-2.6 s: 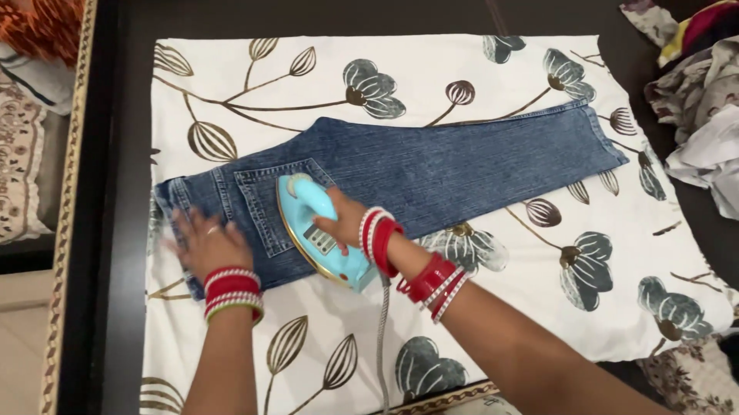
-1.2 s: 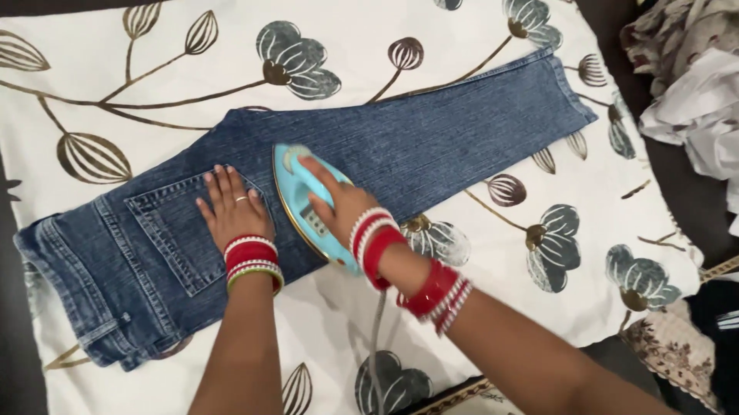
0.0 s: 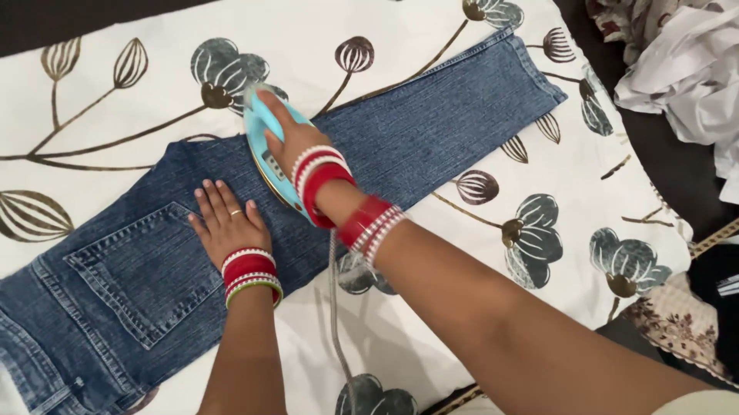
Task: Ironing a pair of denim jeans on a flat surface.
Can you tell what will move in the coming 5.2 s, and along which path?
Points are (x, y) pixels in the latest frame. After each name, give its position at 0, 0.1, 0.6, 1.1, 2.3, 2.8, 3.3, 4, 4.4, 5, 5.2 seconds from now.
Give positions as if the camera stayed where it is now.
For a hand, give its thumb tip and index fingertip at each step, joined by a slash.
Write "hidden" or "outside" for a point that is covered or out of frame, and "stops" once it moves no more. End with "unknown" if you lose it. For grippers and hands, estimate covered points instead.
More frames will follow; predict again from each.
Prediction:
turquoise clothes iron: (281, 156) (280, 153) (355, 194) (367, 147) (450, 125) (468, 120) (480, 119) (468, 78) (519, 94) (526, 91) (515, 74)
left hand: (249, 202)/(216, 182) (250, 203)/(216, 184) (281, 187)/(251, 167) (305, 186)/(264, 169) (376, 159)/(334, 145) (373, 160)/(335, 143) (428, 124)/(397, 105) (427, 132)/(393, 110) (416, 130)/(384, 110) (459, 108)/(429, 85) (459, 108)/(428, 86)
right hand: (268, 137)/(265, 91) (268, 136)/(264, 90) (351, 181)/(351, 137) (358, 133)/(349, 87) (449, 124)/(449, 81) (465, 110)/(468, 66) (479, 112)/(484, 69) (465, 70)/(465, 26) (523, 87)/(523, 44) (529, 83)/(537, 41) (517, 68)/(525, 25)

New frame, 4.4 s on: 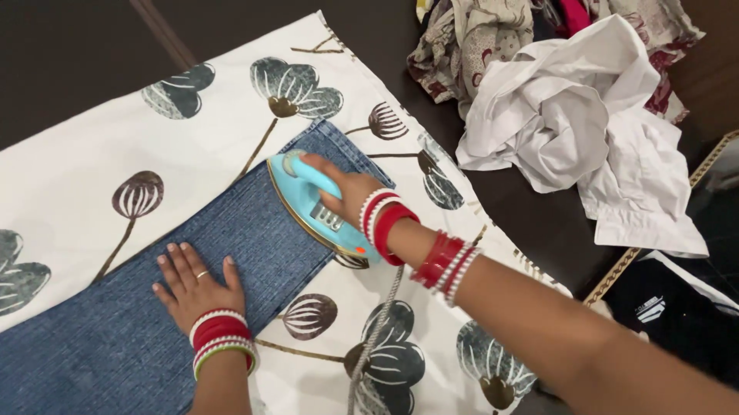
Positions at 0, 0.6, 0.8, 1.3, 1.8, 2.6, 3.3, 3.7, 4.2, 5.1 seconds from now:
turquoise clothes iron: (320, 206) (326, 201) (313, 182) (331, 190) (350, 218) (186, 310) (218, 326) outside outside outside
left hand: (228, 259)/(183, 245) (277, 219)/(237, 202) (278, 219)/(237, 202) (284, 220)/(240, 204) (283, 228)/(241, 207) (84, 374)/(73, 357) outside outside outside outside
right hand: (322, 198)/(306, 154) (328, 191)/(320, 148) (314, 176)/(308, 131) (326, 179)/(327, 137) (352, 207)/(352, 161) (148, 328)/(120, 293) (204, 331)/(175, 300) outside outside outside

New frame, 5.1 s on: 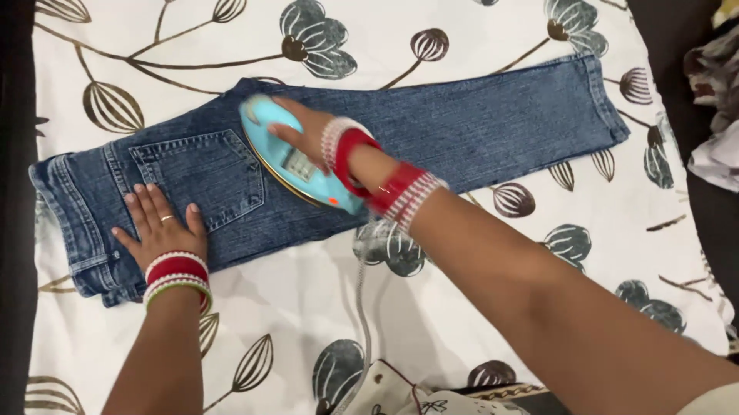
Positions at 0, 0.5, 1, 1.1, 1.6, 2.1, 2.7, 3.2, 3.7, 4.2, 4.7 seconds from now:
turquoise clothes iron: (297, 154) (342, 199) (214, 171) (207, 172) (251, 218) (128, 159) (147, 231) (226, 233) (217, 182) (283, 187) (294, 155)
left hand: (188, 203)/(145, 183) (192, 201)/(149, 181) (186, 208)/(162, 180) (184, 207)/(160, 180) (126, 225)/(100, 200) (122, 231)/(100, 206) (96, 229)/(109, 205) (147, 233)/(108, 209) (151, 226)/(113, 205) (209, 159)/(197, 141) (235, 171)/(206, 149)
right hand: (268, 124)/(277, 93) (333, 182)/(335, 149) (189, 139)/(205, 108) (183, 140)/(200, 108) (236, 203)/(240, 163) (95, 122)/(119, 88) (116, 224)/(123, 175) (214, 222)/(226, 177) (196, 152)/(210, 114) (276, 164)/(289, 130) (286, 127)/(298, 97)

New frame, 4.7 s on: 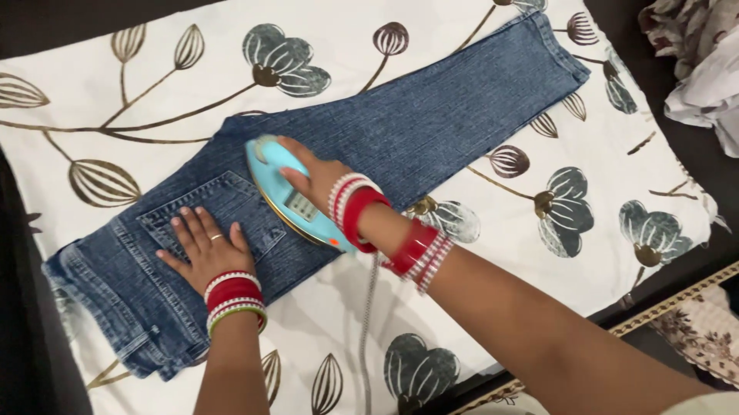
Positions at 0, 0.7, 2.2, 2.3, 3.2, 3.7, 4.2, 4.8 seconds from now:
turquoise clothes iron: (296, 194) (323, 135) (462, 131) (455, 114) (519, 84) (534, 87) (571, 71) (568, 56)
left hand: (234, 222)/(196, 208) (291, 193)/(269, 172) (376, 154)/(352, 136) (388, 152)/(357, 137) (400, 154)/(362, 140) (447, 122)/(427, 102) (461, 119)/(422, 101) (483, 105)/(455, 90)
right hand: (282, 169)/(283, 135) (307, 124)/(313, 94) (426, 134)/(427, 91) (421, 115)/(422, 74) (490, 78)/(495, 42) (509, 95)/(511, 46) (533, 86)/(532, 35) (531, 76)/(528, 23)

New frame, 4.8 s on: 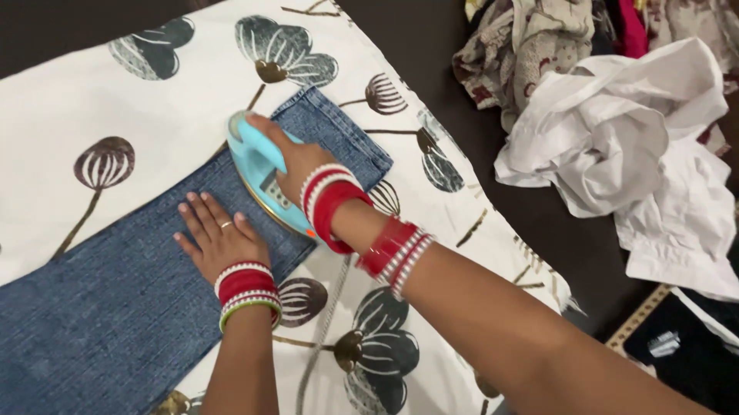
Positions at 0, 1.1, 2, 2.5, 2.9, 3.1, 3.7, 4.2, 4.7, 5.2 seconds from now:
turquoise clothes iron: (273, 176) (359, 200) (469, 220) (443, 274) stops
blue denim jeans: (179, 265) (179, 265) (179, 265) (179, 265) (179, 265) (143, 266) outside outside outside outside
left hand: (241, 213)/(201, 195) (239, 210)/(186, 199) (243, 210)/(193, 199) (240, 209)/(188, 199) (233, 211)/(178, 200) (236, 211)/(180, 199) (53, 260)/(114, 251) outside outside outside
right hand: (282, 177)/(253, 114) (364, 194)/(350, 132) (437, 264)/(399, 219) (332, 195)/(332, 163) (325, 145)/(343, 116) (319, 147)/(333, 125) (89, 392)/(88, 325) outside outside/(45, 397) outside

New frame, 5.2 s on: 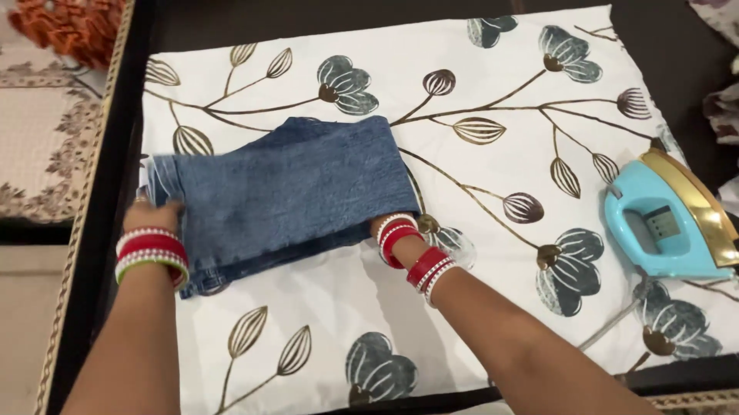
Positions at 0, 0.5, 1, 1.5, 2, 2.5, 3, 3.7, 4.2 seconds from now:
blue denim jeans: (286, 198) (305, 185) (304, 192) (311, 198) (311, 198) (311, 198) (330, 214) (319, 36) (322, 23)
left hand: (183, 200)/(158, 198) (224, 222)/(188, 202) (201, 216)/(174, 201) (280, 198)/(256, 170) (265, 201)/(250, 176) (248, 215)/(220, 192) (235, 253)/(207, 267) (200, 46)/(160, 43) (321, 93)/(296, 59)
right hand: (361, 204)/(370, 186) (369, 208)/(381, 193) (371, 213)/(383, 198) (396, 232)/(408, 225) (310, 211)/(308, 179) (404, 184)/(418, 157) (436, 186)/(434, 173) (464, 11)/outside (378, 83)/(382, 53)

